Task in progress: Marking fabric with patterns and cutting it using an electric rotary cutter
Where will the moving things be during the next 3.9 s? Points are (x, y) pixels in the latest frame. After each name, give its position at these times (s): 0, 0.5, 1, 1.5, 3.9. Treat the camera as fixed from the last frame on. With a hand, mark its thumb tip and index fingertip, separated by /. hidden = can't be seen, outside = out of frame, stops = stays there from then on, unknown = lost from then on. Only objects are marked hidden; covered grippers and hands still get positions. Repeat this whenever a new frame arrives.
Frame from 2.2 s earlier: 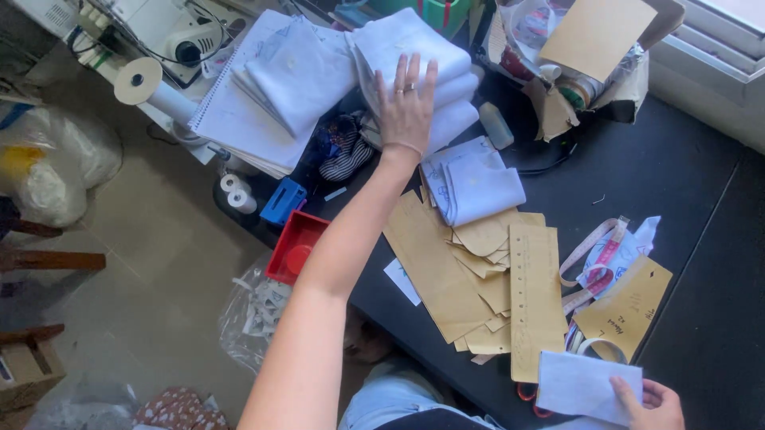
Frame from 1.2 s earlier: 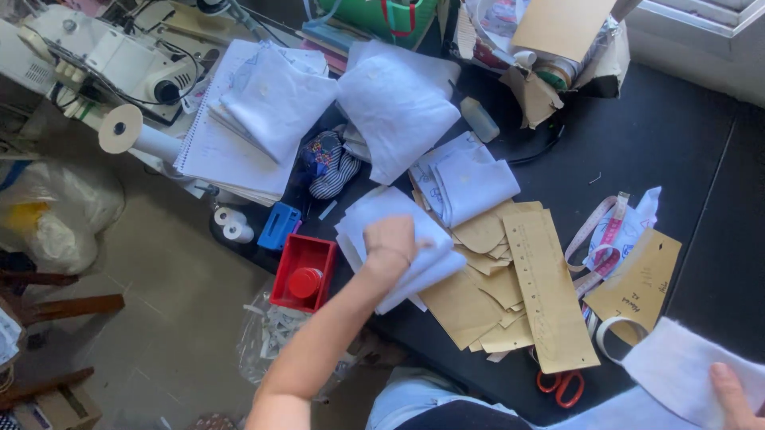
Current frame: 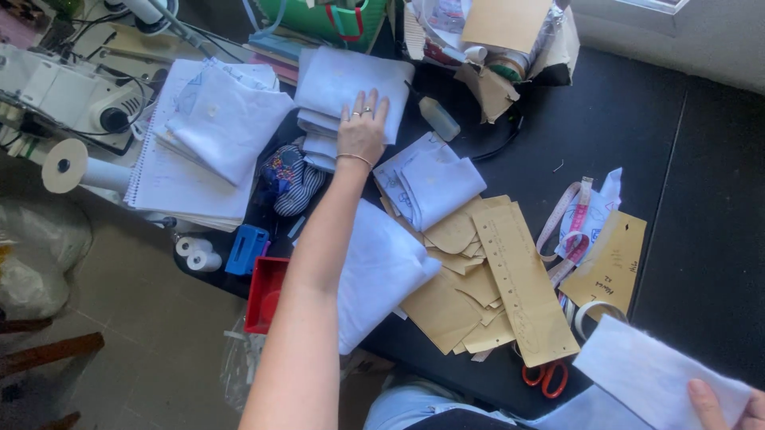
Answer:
folded white fabric bundle: (353, 90) (352, 36) (473, 223) stops
folded white fabric bundle: (317, 125) (317, 125) (352, 99) (480, 231) (485, 205)
single cut white fabric piece: hidden hidden (675, 386) (679, 386) (691, 373)
left hand: (384, 126)/(390, 97) (357, 74)/(345, 47) (376, 133)/(381, 107) (470, 289)/(484, 242) (470, 232)/(477, 209)

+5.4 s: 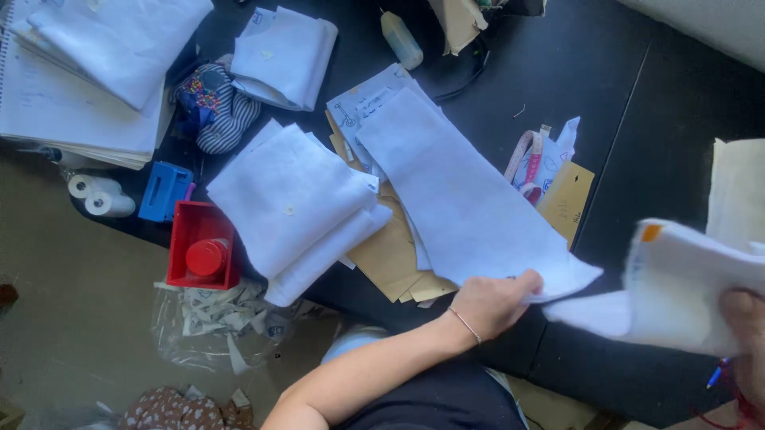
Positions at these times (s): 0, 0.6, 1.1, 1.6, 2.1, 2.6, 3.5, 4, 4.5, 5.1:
folded white fabric bundle: (472, 203) (445, 172) (428, 151) (207, 110) (335, 200) hidden hidden hidden hidden (289, 218)
single cut white fabric piece: (675, 293) (456, 165) hidden hidden hidden hidden hidden hidden hidden hidden
large printed fabric with white backing: (739, 191) (739, 191) (739, 191) (739, 191) (739, 191) (739, 191) outside outside outside outside
left hand: (525, 290)/(531, 286) (486, 216)/(502, 203) (454, 191)/(465, 159) (211, 169)/(186, 98) (432, 245)/(456, 228) outside outside outside (747, 20)/outside (693, 214)/(730, 171)
right hand: (710, 284)/(746, 244) (548, 167)/(551, 136) (495, 235)/(489, 220) (523, 270)/(513, 261) (601, 299)/(590, 289) outside outside outside outside outside

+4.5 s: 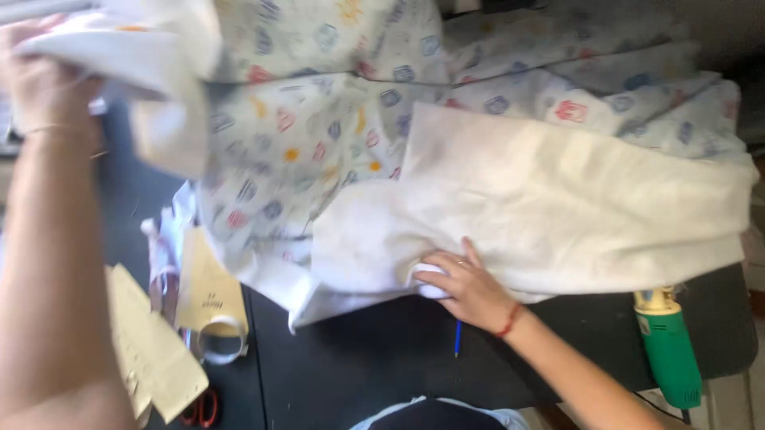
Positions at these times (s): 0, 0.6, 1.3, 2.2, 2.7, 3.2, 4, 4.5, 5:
large printed fabric with white backing: (466, 155) (429, 178) (403, 158) (418, 176) (393, 171) (351, 150) (425, 166) (435, 108) (414, 188)
left hand: (114, 77)/(79, 31) (253, 235)/(230, 191) outside (212, 297)/(200, 269) (229, 260)/(230, 258) (183, 190)/(166, 165) (343, 273)/(344, 268) (268, 146)/(249, 131) (166, 248)/(160, 247)
right hand: (437, 295)/(418, 276) (588, 172)/(593, 171) (422, 266)/(415, 250) unknown

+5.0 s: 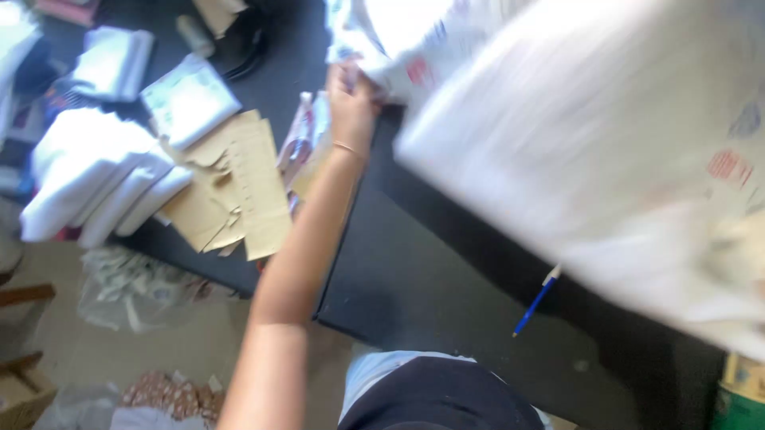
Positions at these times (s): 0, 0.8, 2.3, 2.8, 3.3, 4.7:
large printed fabric with white backing: (586, 131) (569, 202) (597, 221) (574, 201) (551, 202) (360, 156)
blue pen with white cap: (537, 300) (537, 300) (537, 300) (537, 300) (537, 300) (531, 253)
left hand: (368, 69)/(362, 67) (394, 291)/(398, 277) (401, 221)/(411, 206) (421, 170)/(417, 171) (395, 231)/(386, 230) (446, 261)/(432, 222)
right hand: (688, 350)/(694, 342) (691, 280)/(691, 230) unknown

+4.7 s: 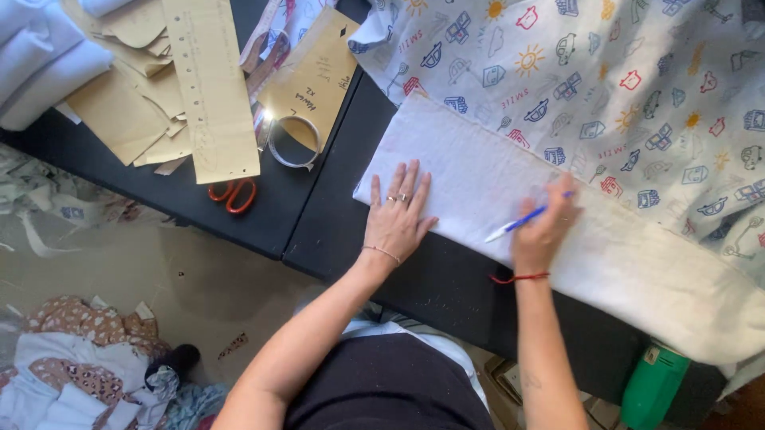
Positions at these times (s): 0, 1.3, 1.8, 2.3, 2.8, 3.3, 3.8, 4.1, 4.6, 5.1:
blue pen with white cap: (526, 219) (265, 210) (189, 122) (246, 88) (209, 86) (238, 105) (286, 111) (345, 121) (394, 152) (606, 260)
rectangular brown paper pattern: (213, 86) (269, 76) (273, 34) stops
brown paper trouser pattern: hidden hidden hidden (89, 53) (120, 50) (112, 20) (202, 25) (300, 33) (408, 59) (509, 183)
stack of brown paper patterns: (134, 96) (134, 96) (124, 54) (82, 6) (89, 13) (105, 23) (92, 23) (78, 17) (143, 40) (143, 40)
left hand: (436, 218)/(428, 173) (221, 98)/(216, 62) (192, 114)/(176, 74) (37, 56)/(45, 33) outside outside outside outside (156, 80)/(153, 65) (371, 166)/(374, 152)
right hand: (530, 200)/(547, 186) (199, 166)/(210, 158) (134, 115)/(152, 127) (208, 99)/(207, 89) (169, 102)/(189, 108) (188, 107)/(195, 119) (248, 119)/(253, 115) (307, 123)/(313, 123) (358, 153)/(364, 153) (564, 234)/(577, 258)

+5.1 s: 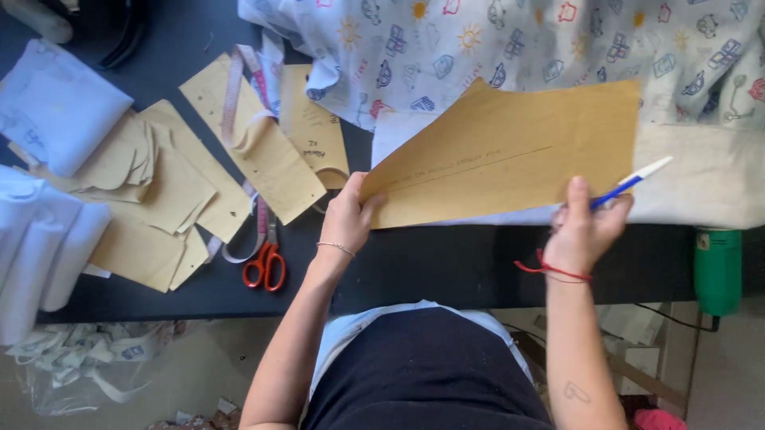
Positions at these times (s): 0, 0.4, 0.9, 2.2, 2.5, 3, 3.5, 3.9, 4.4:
large printed fabric with white backing: (526, 72) (526, 72) (555, 109) (543, 103) (549, 82) (553, 72) stops
blue pen with white cap: (629, 183) (588, 202) (702, 211) (655, 112) (725, 102) (620, 146) (609, 178) (609, 187) (603, 187)
brown paper trouser pattern: (508, 155) (488, 171) (490, 166) (490, 166) (490, 166) (494, 147) (497, 166) (493, 162) (490, 163)
left hand: (380, 197)/(376, 184) (403, 168)/(385, 147) (403, 212)/(380, 226) (405, 128)/(392, 103) (409, 93)/(400, 89) (404, 138)/(392, 137) (411, 180)/(398, 183) (410, 172)/(409, 161) (503, 194)/(494, 137)
right hand: (580, 179)/(601, 193) (564, 218)/(578, 213) (670, 212)/(672, 228) (642, 143)/(651, 123) (686, 120)/(702, 111) (607, 155)/(602, 167) (581, 193)/(594, 189) stops

